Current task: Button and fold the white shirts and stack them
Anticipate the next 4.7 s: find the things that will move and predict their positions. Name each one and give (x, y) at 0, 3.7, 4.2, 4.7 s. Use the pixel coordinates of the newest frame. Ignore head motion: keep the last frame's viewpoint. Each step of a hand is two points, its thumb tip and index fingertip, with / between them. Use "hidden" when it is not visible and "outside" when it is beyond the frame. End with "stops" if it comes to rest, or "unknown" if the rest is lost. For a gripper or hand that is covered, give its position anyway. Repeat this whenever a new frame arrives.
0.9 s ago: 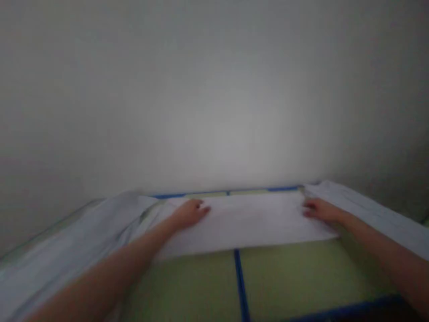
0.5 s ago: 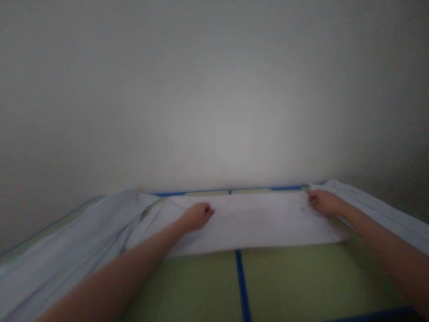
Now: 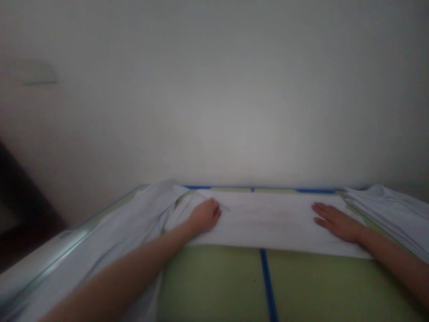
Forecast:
white collared shirt: (268, 222) (286, 233) (289, 231) (271, 231)
left hand: (222, 212)/(219, 210) (303, 281)/(295, 226) (300, 280)/(295, 228) (298, 275)/(294, 227)
right hand: (318, 222)/(312, 208) (353, 214)/(354, 216) (341, 202)/(340, 217) (343, 203)/(342, 207)

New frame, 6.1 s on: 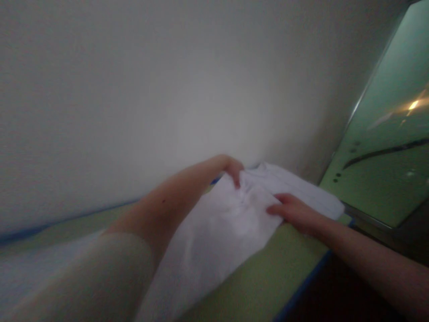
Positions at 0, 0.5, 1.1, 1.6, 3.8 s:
white collared shirt: (174, 259) (206, 226) (208, 217) (204, 217) (225, 227)
left hand: (236, 188)/(243, 182) (214, 173)/(219, 168) (164, 209)/(174, 208) (166, 215)/(173, 212) (194, 200)/(190, 207)
right hand: (268, 212)/(264, 209) (238, 195)/(236, 192) unknown

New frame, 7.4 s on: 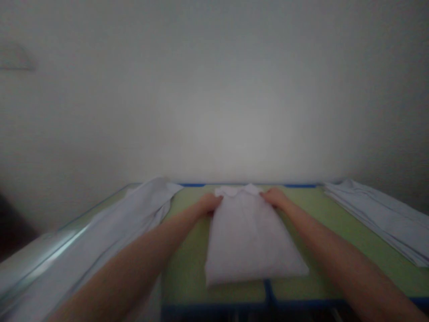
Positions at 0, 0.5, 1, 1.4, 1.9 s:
right hand: (261, 195)/(267, 201) (265, 205)/(267, 205) (270, 210)/(275, 216) (278, 229)/(275, 229) (302, 267)/(299, 257)

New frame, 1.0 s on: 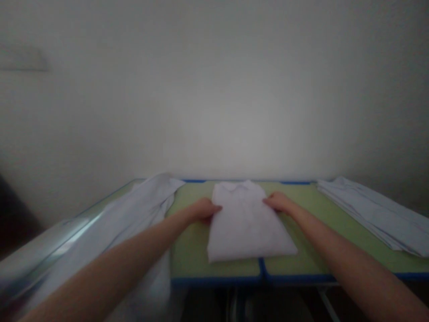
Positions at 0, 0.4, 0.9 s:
left hand: (221, 209)/(215, 213) (218, 251)/(216, 238) (208, 273)/(210, 245)
right hand: (265, 203)/(270, 209) (272, 219)/(270, 220) (292, 249)/(290, 243)

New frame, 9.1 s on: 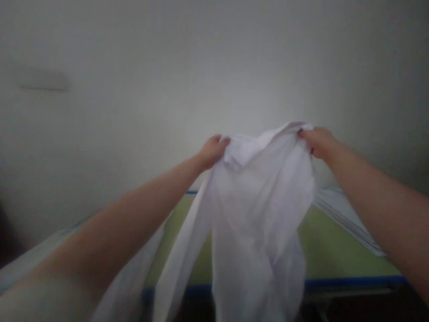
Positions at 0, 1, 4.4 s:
white long-sleeved shirt: (255, 219) outside (229, 247)
left hand: (230, 142)/(229, 145) (312, 34)/(304, 28) (216, 178)/(218, 179)
right hand: (297, 136)/(297, 134) outside (247, 191)/(249, 187)

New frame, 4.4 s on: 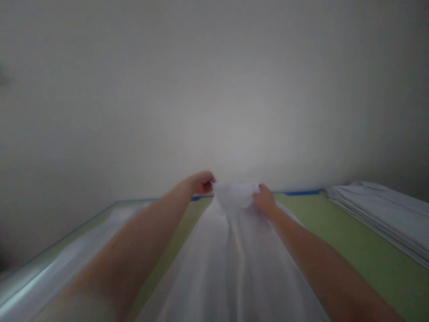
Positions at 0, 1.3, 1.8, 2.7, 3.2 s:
white long-sleeved shirt: (238, 273) (242, 269) (248, 270) (247, 268) (249, 271)
left hand: (216, 181)/(219, 181) (238, 204)/(236, 207) (239, 201)/(239, 205) (242, 203)/(244, 207) (242, 205)/(243, 209)
right hand: (256, 194)/(257, 188) (243, 199)/(245, 199) (248, 200)/(246, 199) (246, 203)/(246, 207) (247, 205)/(249, 212)

